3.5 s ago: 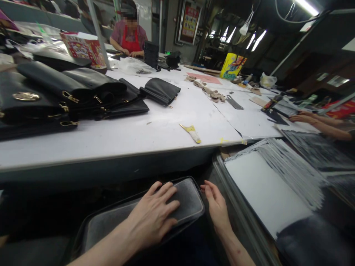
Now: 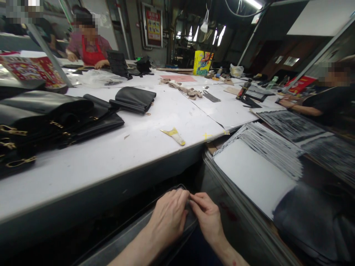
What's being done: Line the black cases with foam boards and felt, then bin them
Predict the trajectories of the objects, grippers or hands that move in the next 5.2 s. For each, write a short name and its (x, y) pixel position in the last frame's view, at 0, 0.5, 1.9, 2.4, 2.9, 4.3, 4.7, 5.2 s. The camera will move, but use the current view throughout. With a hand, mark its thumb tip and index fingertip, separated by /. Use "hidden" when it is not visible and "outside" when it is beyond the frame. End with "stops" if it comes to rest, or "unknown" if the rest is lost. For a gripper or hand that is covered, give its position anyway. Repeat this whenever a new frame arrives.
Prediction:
grey felt panel: (139, 233) (127, 245) (135, 255) (152, 238) (134, 250) (127, 252) (127, 250) (131, 248)
black leather case: (141, 238) (130, 252) (136, 265) (153, 250) (135, 254) (127, 255) (127, 253) (130, 250)
left hand: (183, 212)/(189, 204) (185, 211)/(191, 204) (173, 200)/(179, 196) outside/(58, 243) outside outside outside outside
right hand: (190, 201)/(187, 195) (188, 213)/(180, 208) (180, 194)/(187, 199) (176, 203)/(180, 192) outside outside outside outside

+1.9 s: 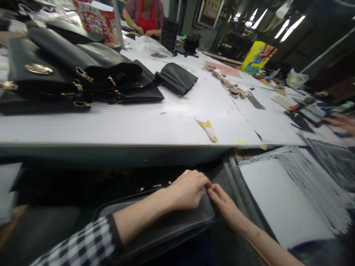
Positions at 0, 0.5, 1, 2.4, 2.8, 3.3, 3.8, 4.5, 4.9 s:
grey felt panel: (158, 220) (170, 213) (163, 218) (160, 217) (159, 216) (160, 214) (164, 216) (158, 218) (164, 222)
black leather case: (158, 229) (169, 223) (163, 222) (159, 220) (159, 218) (160, 216) (164, 219) (159, 222) (165, 227)
left hand: (204, 192)/(210, 191) (101, 196)/(108, 183) (86, 240)/(106, 218) outside (57, 252)/(82, 265) (89, 238)/(84, 259) (99, 239)/(92, 252) (89, 248)/(83, 255) (92, 252)/(89, 233)
right hand: (209, 189)/(212, 195) (203, 195)/(206, 186) (103, 258)/(86, 260) (105, 255)/(88, 255) (106, 255)/(91, 251) (109, 251)/(92, 243) (107, 253)/(82, 238) (100, 259)/(83, 234) outside/(94, 250)

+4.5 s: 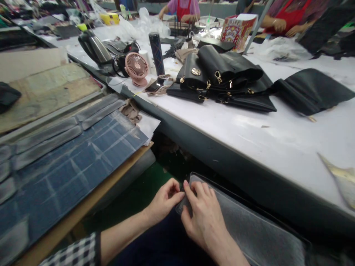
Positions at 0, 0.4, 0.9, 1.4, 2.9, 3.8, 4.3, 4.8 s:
grey felt panel: (241, 225) (245, 234) (245, 228) (245, 230) (241, 227) (245, 240) (211, 216) (208, 212)
black leather case: (241, 229) (245, 239) (244, 235) (245, 236) (242, 234) (244, 243) (211, 220) (207, 215)
left hand: (185, 193)/(179, 193) (186, 197)/(189, 185) (239, 203)/(255, 198) (241, 207)/(254, 209) (279, 234)/(288, 233) (257, 224)/(260, 220) (201, 172)/(199, 177) (201, 166)/(199, 171)
right hand: (188, 206)/(184, 182) (195, 224)/(191, 198) (273, 226)/(273, 207) (266, 228)/(259, 210) (308, 242)/(296, 239) (245, 182)/(239, 195) (210, 176)/(207, 172) (197, 174)/(191, 170)

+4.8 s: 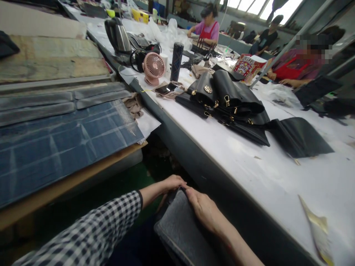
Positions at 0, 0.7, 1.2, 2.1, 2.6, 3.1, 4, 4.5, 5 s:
grey felt panel: (187, 233) (208, 252) (210, 254) (216, 254) (221, 262) (221, 257) (217, 252) (218, 260) (218, 264)
black leather case: (186, 236) (206, 258) (209, 263) (213, 263) outside outside (213, 264) outside outside
left hand: (190, 180)/(187, 185) (197, 202)/(195, 200) (211, 224)/(216, 222) outside outside outside outside outside (170, 242)/(169, 240)
right hand: (188, 189)/(181, 183) (221, 231)/(213, 211) (230, 244)/(227, 222) outside outside outside outside outside outside

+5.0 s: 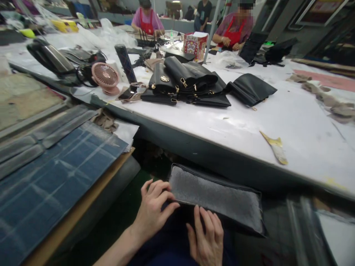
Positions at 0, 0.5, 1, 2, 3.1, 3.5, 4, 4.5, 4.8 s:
grey felt panel: (214, 197) (210, 195) (216, 194) (220, 200) (224, 204) (223, 204) (222, 202) (222, 198) (218, 200)
black leather case: (212, 207) (210, 203) (215, 201) (219, 207) (223, 209) (222, 209) (221, 207) (221, 205) (218, 209)
yellow scraper tool: (275, 147) (275, 147) (275, 147) outside (263, 252) (264, 249) (260, 243) (251, 236) (242, 236)
left hand: (176, 202)/(174, 201) (172, 195)/(176, 184) (196, 205)/(216, 180) (272, 220)/(288, 224) (268, 221)/(278, 225) (267, 221)/(274, 226) (267, 221)/(274, 226) (283, 213)/(277, 211) (262, 192)/(255, 192)
right hand: (192, 225)/(195, 211) (182, 219)/(182, 203) (268, 169)/(271, 163) outside (269, 243)/(263, 257) (269, 241)/(266, 254) (265, 233)/(257, 246) (264, 229)/(243, 234) (259, 236)/(236, 239)

